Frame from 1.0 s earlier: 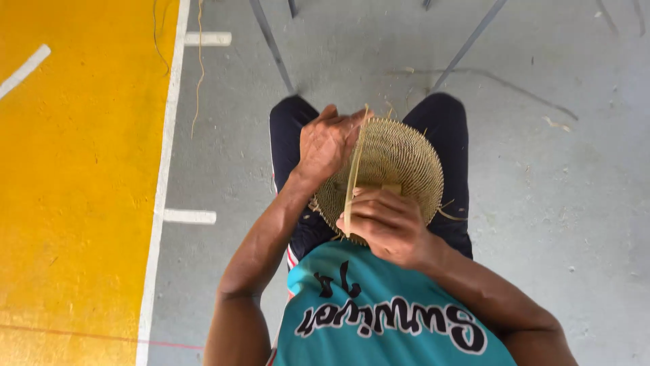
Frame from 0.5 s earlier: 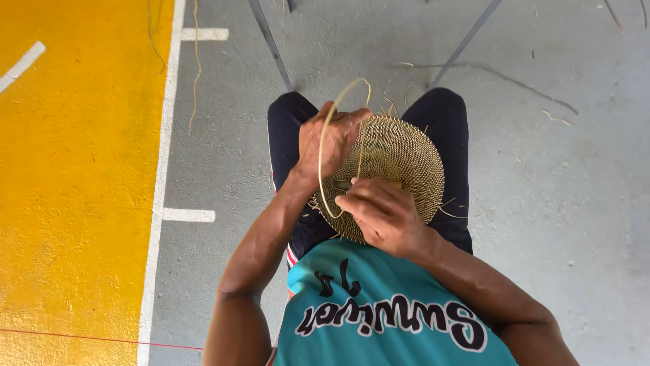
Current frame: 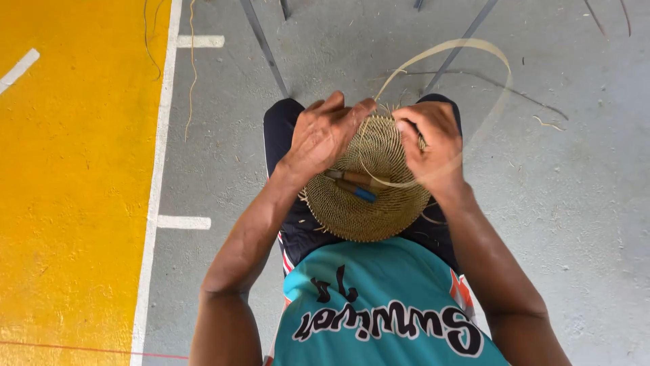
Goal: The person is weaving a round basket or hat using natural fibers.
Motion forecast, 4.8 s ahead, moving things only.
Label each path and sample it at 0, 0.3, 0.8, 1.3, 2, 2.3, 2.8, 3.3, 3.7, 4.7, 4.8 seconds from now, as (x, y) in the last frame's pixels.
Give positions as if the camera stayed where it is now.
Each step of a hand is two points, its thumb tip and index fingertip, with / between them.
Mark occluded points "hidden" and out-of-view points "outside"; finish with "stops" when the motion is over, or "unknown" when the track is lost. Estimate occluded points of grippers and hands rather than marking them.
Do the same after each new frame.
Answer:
pale fiber weaving strand: (493, 51) (495, 116) (492, 141) (471, 147) (386, 27) (383, 62) (368, 117) (394, 126) (395, 124) (388, 112) (387, 113)
left hand: (361, 121)/(371, 102) (367, 130)/(363, 120) (365, 136)/(361, 125) (364, 127)/(363, 116) (361, 123)/(374, 105) (354, 123)/(369, 109) (360, 129)/(377, 107) (360, 126)/(369, 104) (361, 127)/(371, 105) (365, 124)/(366, 108) (365, 124)/(367, 108)
right hand: (395, 130)/(391, 121) (378, 127)/(383, 121) (380, 128)/(388, 126) (373, 133)/(379, 128) (375, 128)/(377, 119) (327, 241)/(322, 236) (377, 96)/(374, 86) (379, 108)/(381, 102) (380, 108)/(382, 104) (375, 114)/(373, 111) (377, 113)/(374, 113)

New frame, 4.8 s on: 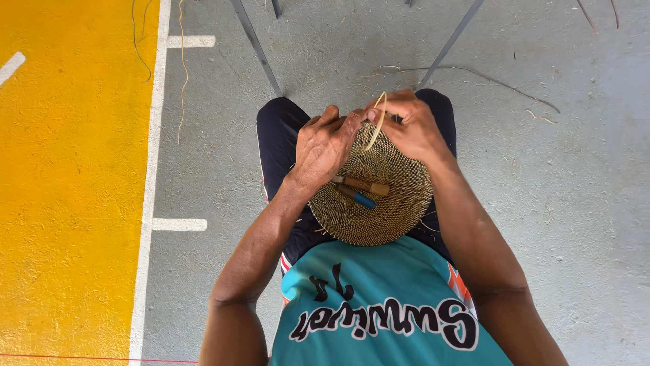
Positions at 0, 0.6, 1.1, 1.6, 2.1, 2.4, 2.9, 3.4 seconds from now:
pale fiber weaving strand: (382, 114) (384, 80) (388, 118) (383, 74) (487, 23) (501, 35) (385, 3) (381, 16)
left hand: (361, 126)/(362, 110) (355, 120)/(351, 115) (358, 122)/(350, 122) (360, 124)/(350, 123) (354, 127)/(352, 120) (347, 128)/(350, 116) (352, 131)/(363, 109) (352, 122)/(358, 108)
right hand: (372, 114)/(369, 114) (360, 164)/(359, 163) (358, 182)/(349, 175) (355, 174)/(346, 167) (389, 132)/(391, 115) (373, 131)/(373, 118) (368, 103)/(368, 100) (356, 125)/(361, 117)

